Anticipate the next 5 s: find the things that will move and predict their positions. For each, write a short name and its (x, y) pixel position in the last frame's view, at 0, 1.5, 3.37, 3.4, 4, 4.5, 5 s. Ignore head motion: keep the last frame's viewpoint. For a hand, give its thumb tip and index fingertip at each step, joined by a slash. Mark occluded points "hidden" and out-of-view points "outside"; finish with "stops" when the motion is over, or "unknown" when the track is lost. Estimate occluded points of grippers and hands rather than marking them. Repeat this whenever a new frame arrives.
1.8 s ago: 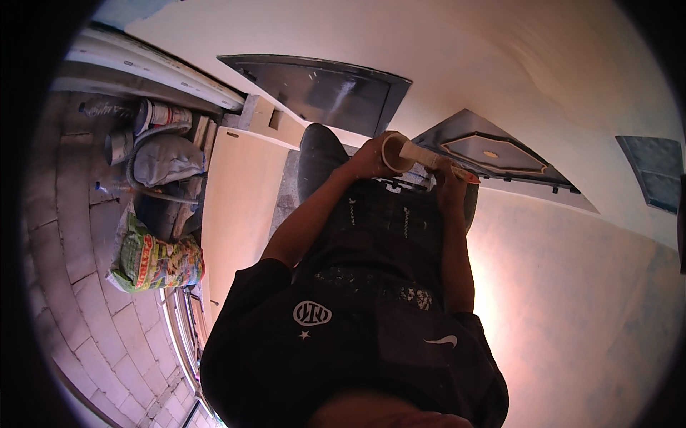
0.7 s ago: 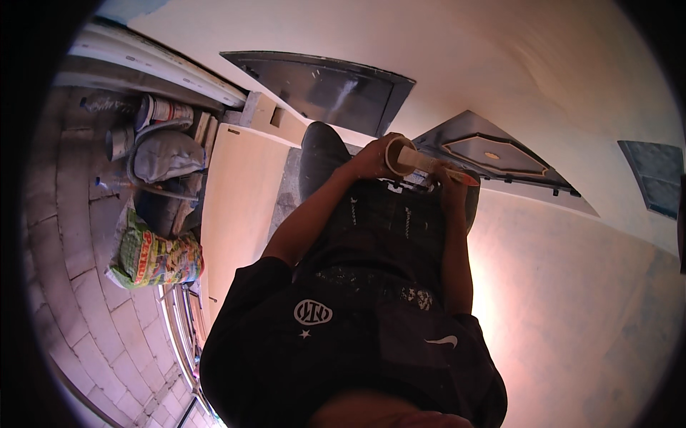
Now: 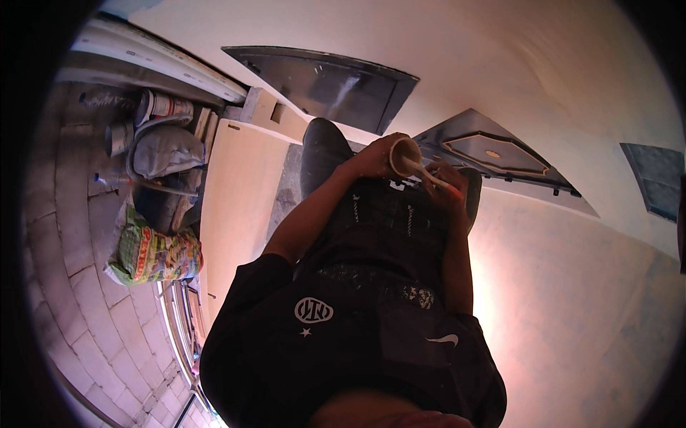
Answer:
paintbrush with orange-tipped handle: (431, 179) (416, 189) hidden hidden hidden hidden hidden
left hand: (405, 178)/(411, 141) (405, 175)/(408, 135) (409, 166)/(408, 134) stops
right hand: (424, 176)/(433, 179) (413, 189)/(413, 174) unknown

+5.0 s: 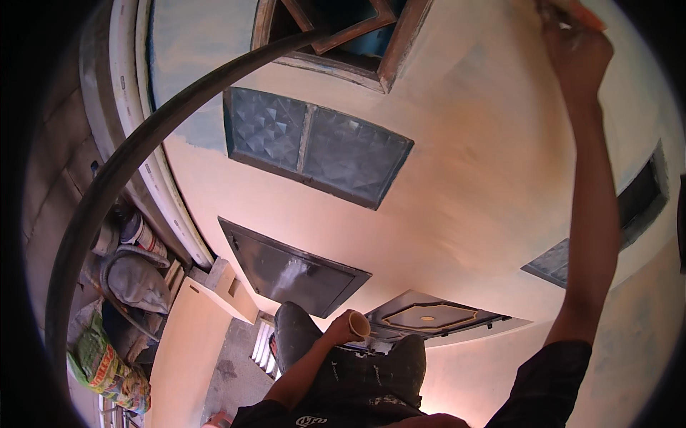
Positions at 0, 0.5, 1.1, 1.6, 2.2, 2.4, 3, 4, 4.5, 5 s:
small plastic paint cup: (358, 325) (359, 326) (358, 326) (352, 324) (356, 324) (356, 324) (350, 320) (344, 318) (353, 323) (344, 318)
paintbrush with orange-tipped handle: (568, 9) (487, 8) (633, 180) (636, 185) (638, 190) (633, 196) (526, 62) (487, 52) (608, 221) (461, 57)
left hand: (365, 340)/(360, 315) (363, 341)/(358, 316) (365, 341)/(359, 316) (362, 338)/(355, 315) (363, 338)/(355, 315) (363, 339)/(355, 315) (358, 332)/(347, 311) (353, 331)/(343, 310) (362, 336)/(353, 314) (354, 331)/(343, 310)
right hand: (543, 11)/(542, 3) outside (628, 167)/(630, 165) (535, 25)/(543, 29) (636, 180)/(636, 179) (629, 187)/(629, 187) (520, 60)/(526, 59) (474, 51)/(485, 49) (603, 213)/(605, 210) (450, 59)/(464, 56)

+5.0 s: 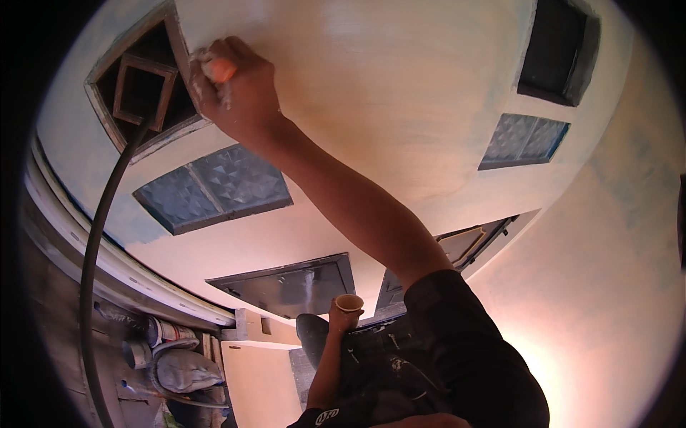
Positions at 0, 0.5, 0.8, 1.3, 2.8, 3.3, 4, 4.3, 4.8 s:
paintbrush with orange-tipped handle: (212, 65) (530, 100) (463, 83) (214, 102) (497, 114) (390, 109) (509, 138) (503, 208) (413, 282)
right hand: (208, 73)/(211, 64) (526, 96)/(528, 93) (451, 79)/(457, 71) (212, 98)/(214, 90) (489, 110)/(490, 107) (378, 100)/(377, 92) (507, 132)/(510, 129) (507, 209)/(504, 205) (416, 277)/(413, 279)

